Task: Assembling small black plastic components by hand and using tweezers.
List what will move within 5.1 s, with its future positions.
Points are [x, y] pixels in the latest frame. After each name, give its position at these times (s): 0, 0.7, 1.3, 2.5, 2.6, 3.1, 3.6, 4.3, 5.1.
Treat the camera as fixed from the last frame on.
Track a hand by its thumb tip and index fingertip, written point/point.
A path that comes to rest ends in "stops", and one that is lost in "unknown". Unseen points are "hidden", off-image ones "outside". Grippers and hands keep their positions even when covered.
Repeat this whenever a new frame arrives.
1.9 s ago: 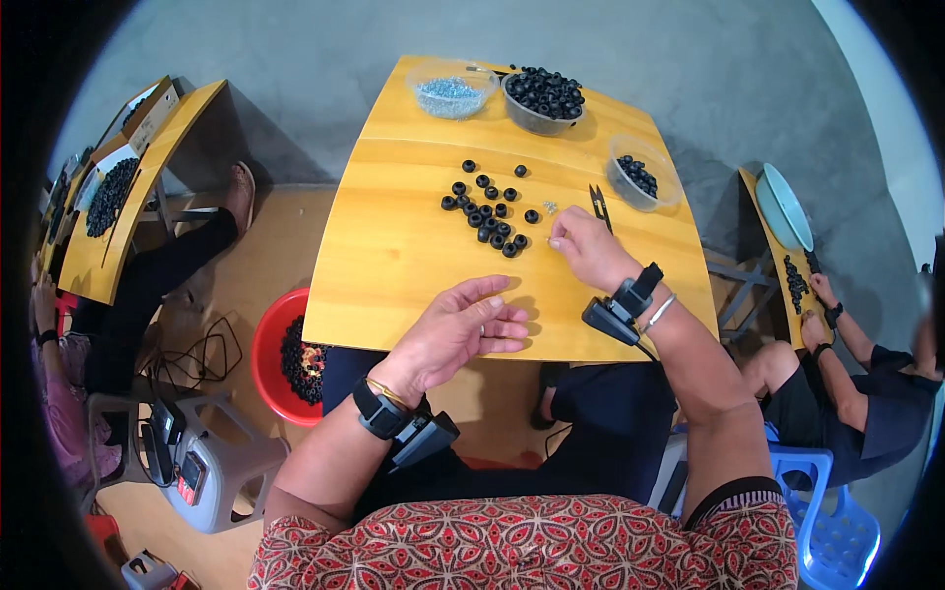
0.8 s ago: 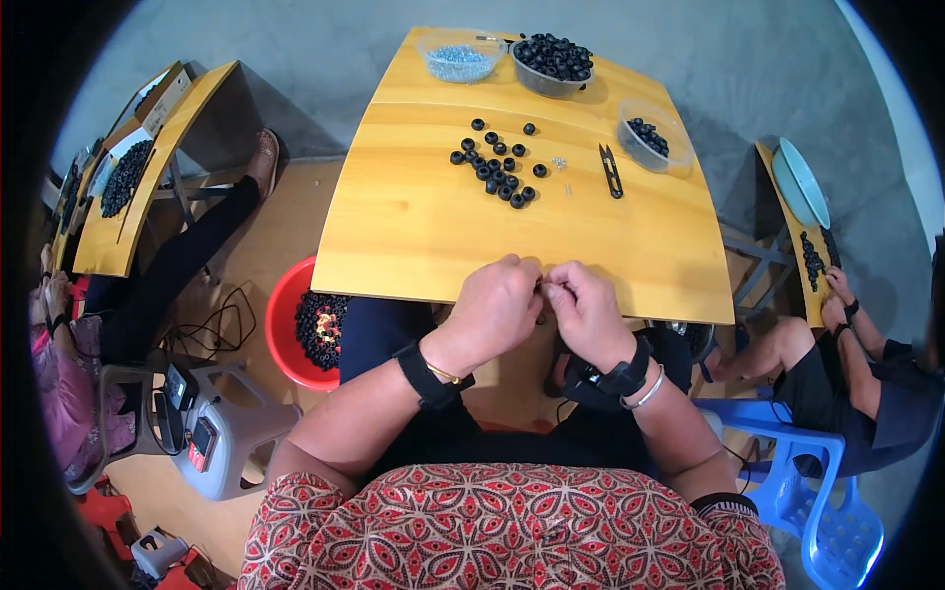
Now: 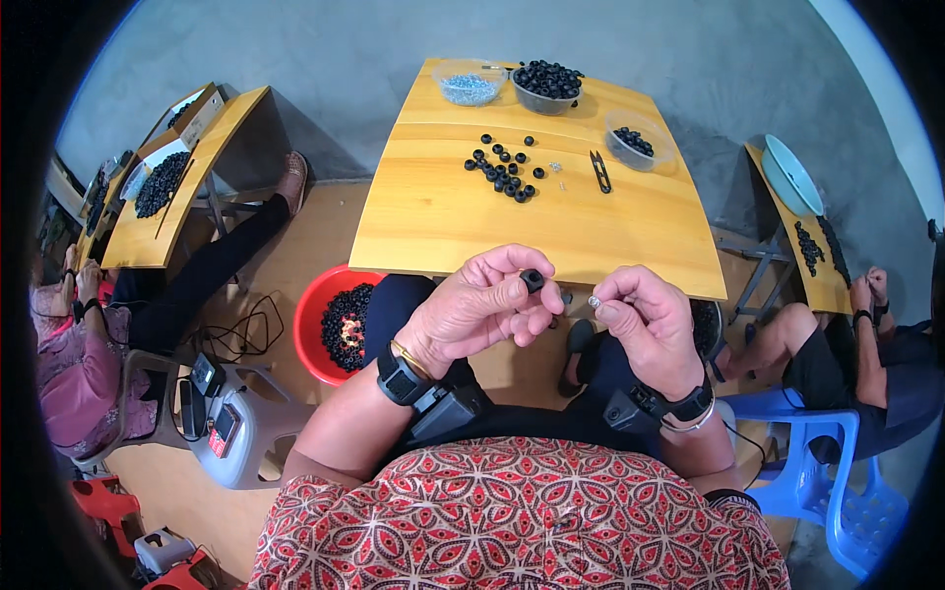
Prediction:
round black plastic shell: [532, 279] [590, 316] [570, 296] [531, 259] [535, 261] [547, 267] stops
small metal spring: [594, 301] [597, 328] [578, 302] [532, 257] [537, 260] [549, 266] [549, 268] [550, 271] hidden
small black plastic plunger: hidden hidden hidden [591, 247] [590, 247] [572, 259] [565, 265] [582, 255] [568, 256]
left hand: [520, 274]/[548, 269] [577, 306]/[591, 309] [560, 290]/[575, 292] [518, 252]/[535, 255] [522, 254]/[538, 258] [535, 261]/[552, 261] [540, 263]/[556, 264] [536, 265]/[553, 267] [537, 263]/[554, 259]
right hand: [600, 306]/[601, 301] [610, 336]/[620, 329] [594, 306]/[600, 299] [607, 227]/[586, 236] [610, 228]/[586, 241] [586, 256]/[563, 250] [573, 270]/[570, 257] [591, 248]/[578, 244] [574, 263]/[559, 250]

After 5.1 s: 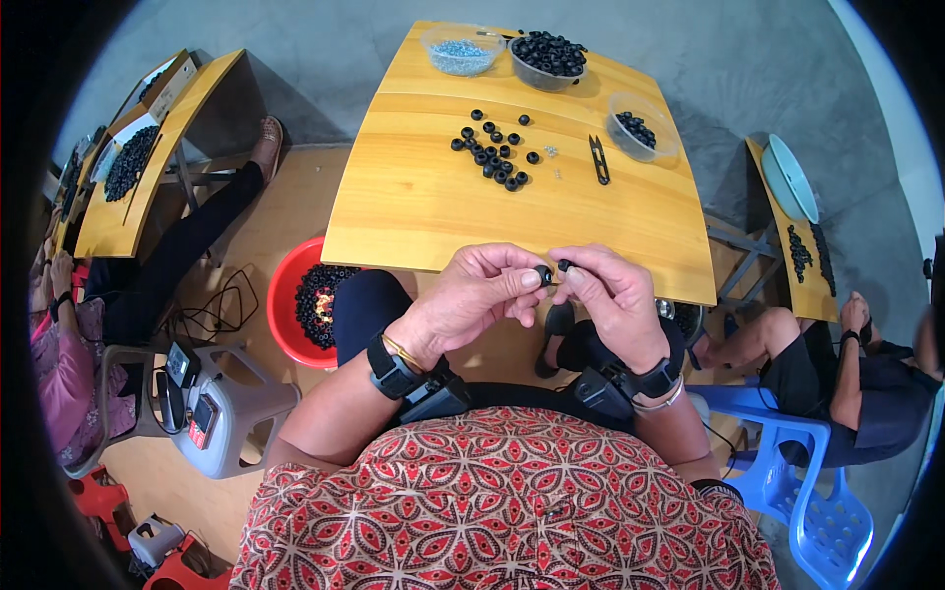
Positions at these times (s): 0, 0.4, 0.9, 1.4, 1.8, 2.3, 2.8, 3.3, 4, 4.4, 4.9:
round black plastic shell: [543, 274] [541, 274] [540, 277] [539, 279] [538, 283] [535, 298] [536, 288] stops
small black plastic plunger: [564, 265] [557, 276] [555, 280] [550, 283] [550, 286] [552, 288] [555, 289] [557, 291] [558, 288] [554, 288] hidden
left hand: [530, 272]/[549, 266] [528, 272]/[544, 266] [531, 275]/[544, 270] [534, 281]/[543, 275] [536, 285]/[543, 281] [527, 287]/[532, 296] [527, 281]/[539, 289] [536, 285]/[545, 289] stops
right hand: [570, 274]/[555, 258] [567, 283]/[568, 269] [563, 285]/[567, 279] [560, 287]/[564, 284] [558, 288]/[561, 286] [561, 304]/[553, 305] [558, 297]/[547, 288] [561, 296]/[562, 285] [572, 285]/[575, 286] [565, 288]/[571, 288] [558, 294]/[563, 293]

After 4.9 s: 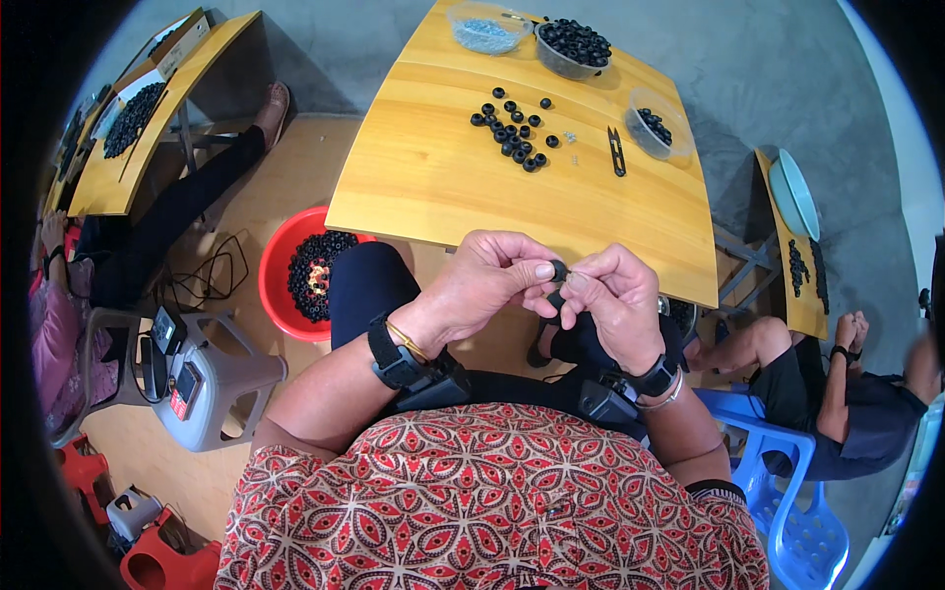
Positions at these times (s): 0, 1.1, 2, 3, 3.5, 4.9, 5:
left hand: [549, 265]/[561, 266] [551, 268]/[559, 268] [560, 281]/[574, 277] [548, 277]/[569, 278] [544, 265]/[565, 270] [543, 266]/[549, 278] [544, 264]/[548, 281]
right hand: [574, 277]/[579, 277] [570, 282]/[574, 286] [565, 297]/[579, 295] [551, 304]/[550, 267] [554, 294]/[553, 260] [568, 295]/[566, 290] [559, 291]/[561, 283]

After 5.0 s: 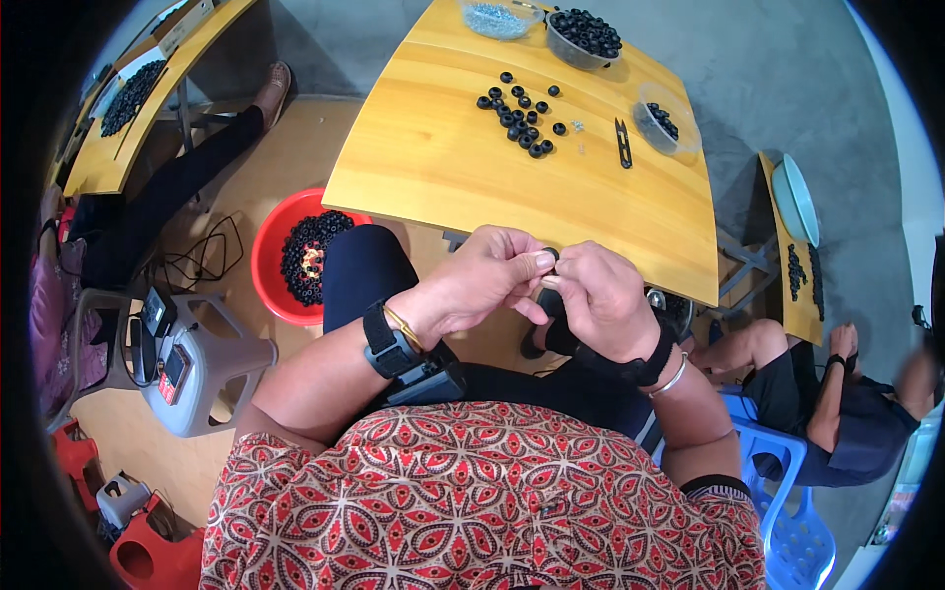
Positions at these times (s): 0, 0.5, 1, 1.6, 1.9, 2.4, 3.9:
left hand: [549, 251]/[552, 270] [552, 252]/[560, 277] [541, 244]/[553, 262] [542, 245]/[552, 257] [541, 239]/[555, 251] [547, 234]/[556, 248] [550, 246]/[562, 261]
right hand: [564, 280]/[567, 272] [550, 283]/[549, 250] [556, 278]/[552, 246] [556, 271]/[569, 265] [559, 265]/[569, 264] [556, 260]/[569, 265] [536, 276]/[543, 239]

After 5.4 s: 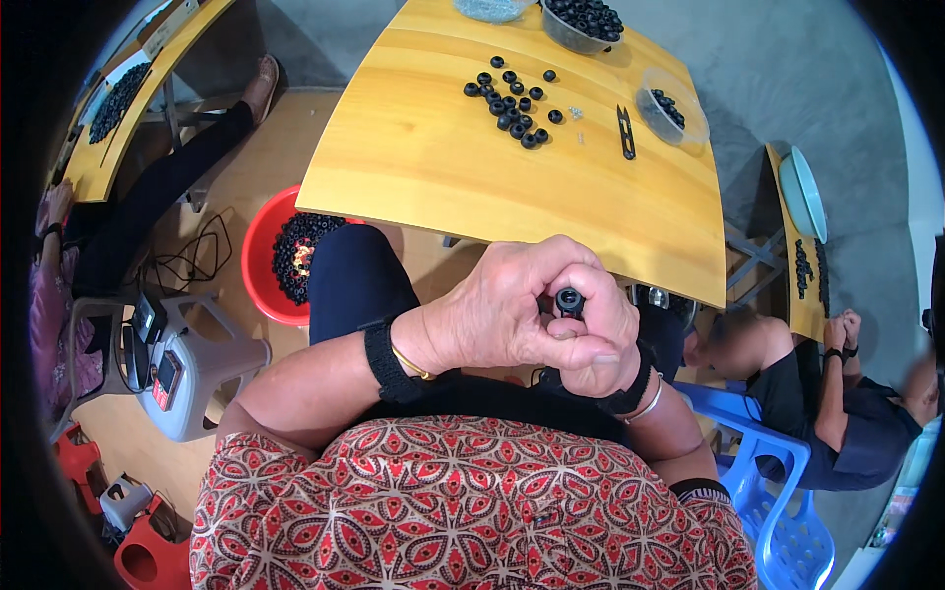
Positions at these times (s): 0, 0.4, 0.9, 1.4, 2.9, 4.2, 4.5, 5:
round black plastic shell: [569, 301] [574, 295] [607, 283] [589, 275] [600, 273] [647, 269] [634, 299] [643, 288]
left hand: [598, 362]/[594, 273] [609, 351]/[594, 269] [579, 284]/[580, 259] [598, 271]/[600, 294] [639, 323]/[633, 243] [613, 324]/[596, 214] [657, 389]/[662, 239] [674, 350]/[658, 206]
right hand: [540, 319]/[556, 278] [556, 311]/[561, 276] [569, 305]/[590, 264] [562, 291]/[575, 258] [567, 295]/[586, 255] [648, 295]/[619, 244] [646, 323]/[612, 269] [693, 306]/[617, 263]

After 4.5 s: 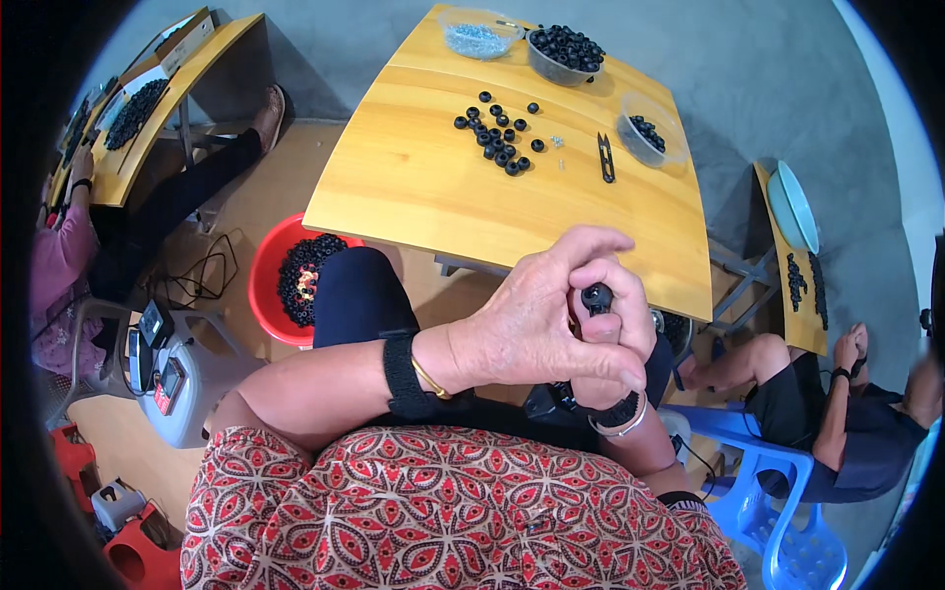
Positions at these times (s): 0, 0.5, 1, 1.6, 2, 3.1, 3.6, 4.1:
round black plastic shell: [596, 296] [608, 289] [599, 301] [575, 288] [573, 280] [566, 259] [564, 268] [544, 252]
left hand: [627, 384]/[624, 243] [643, 347]/[622, 216] [641, 341]/[602, 292] [603, 307]/[582, 295] [572, 256]/[573, 235] [565, 258]/[570, 257] [558, 254]/[567, 265] [535, 243]/[546, 248]
right hand: [606, 315]/[578, 273] [654, 300]/[585, 270] [595, 312]/[587, 306] [565, 293]/[583, 317] [605, 262]/[553, 256] [576, 268]/[579, 248] [571, 275]/[578, 270] [592, 266]/[577, 261]

